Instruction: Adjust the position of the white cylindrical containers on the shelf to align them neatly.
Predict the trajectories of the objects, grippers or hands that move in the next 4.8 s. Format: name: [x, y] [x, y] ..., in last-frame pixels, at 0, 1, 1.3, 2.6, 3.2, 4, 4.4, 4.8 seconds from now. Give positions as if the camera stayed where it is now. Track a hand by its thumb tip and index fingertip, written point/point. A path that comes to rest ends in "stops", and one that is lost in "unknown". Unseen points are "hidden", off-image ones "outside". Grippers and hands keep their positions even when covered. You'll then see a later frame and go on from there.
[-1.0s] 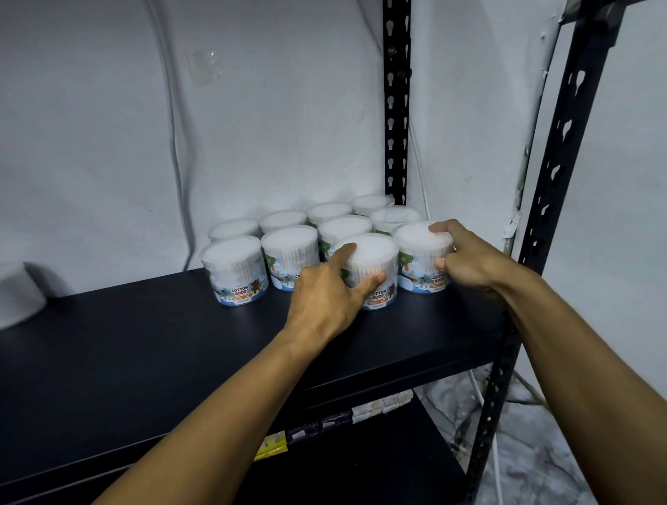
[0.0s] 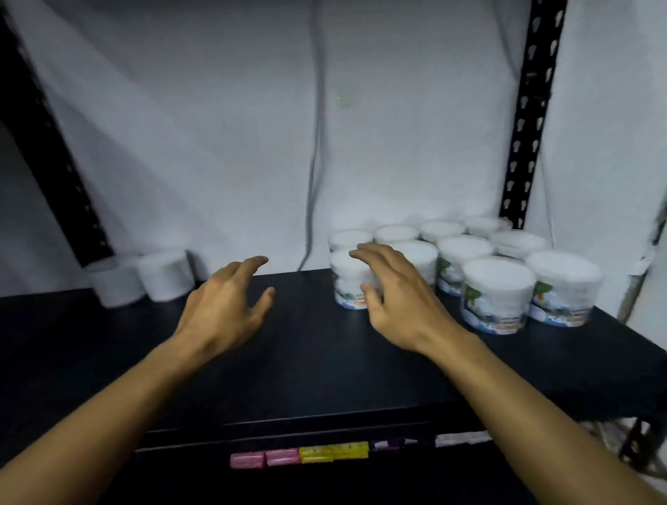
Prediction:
white cotton bud tub: [116, 280] [103, 278] [108, 285] [199, 372] [207, 367] [205, 371] [204, 373] [213, 373]
white cotton bud tub: [166, 274] [151, 278] [163, 283] [319, 351] [315, 348] [320, 347] stops
left hand: [272, 289]/[263, 255] [109, 277]/[112, 271] [115, 284]/[120, 266] [266, 358]/[232, 275] [237, 366]/[246, 276] [237, 363]/[231, 276] [259, 349]/[221, 279] [250, 364]/[227, 283]
right hand: [368, 285]/[352, 250] [139, 281]/[141, 255] [146, 283]/[155, 264] [291, 355]/[307, 282] [303, 351]/[286, 282] [306, 354]/[307, 281] [300, 346]/[323, 275] [310, 351]/[326, 280]

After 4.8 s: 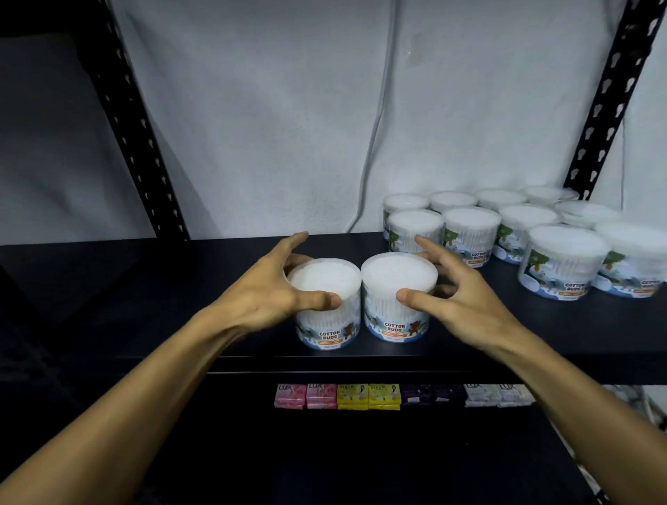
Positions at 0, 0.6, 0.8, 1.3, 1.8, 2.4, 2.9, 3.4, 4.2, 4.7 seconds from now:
white cotton bud tub: [326, 303] [324, 303] [324, 303] [325, 302] [326, 302] [393, 289] [430, 274] [436, 269] stops
white cotton bud tub: [398, 297] [397, 298] [398, 299] [398, 299] [398, 299] [461, 288] [493, 275] [497, 270] stops
left hand: [341, 304]/[310, 233] [329, 309]/[318, 232] [330, 308]/[319, 232] [334, 314]/[313, 242] [323, 311]/[315, 268] [394, 292]/[382, 254] [436, 274]/[417, 241] [444, 268]/[423, 238] [444, 265]/[421, 236] [445, 270]/[412, 226]
right hand: [396, 298]/[410, 235] [411, 299]/[406, 237] [416, 300]/[405, 238] [415, 306]/[412, 238] [413, 312]/[410, 268] [480, 299]/[470, 261] [509, 282]/[499, 249] [519, 273]/[506, 242] [520, 266]/[507, 233] [523, 275]/[513, 226]

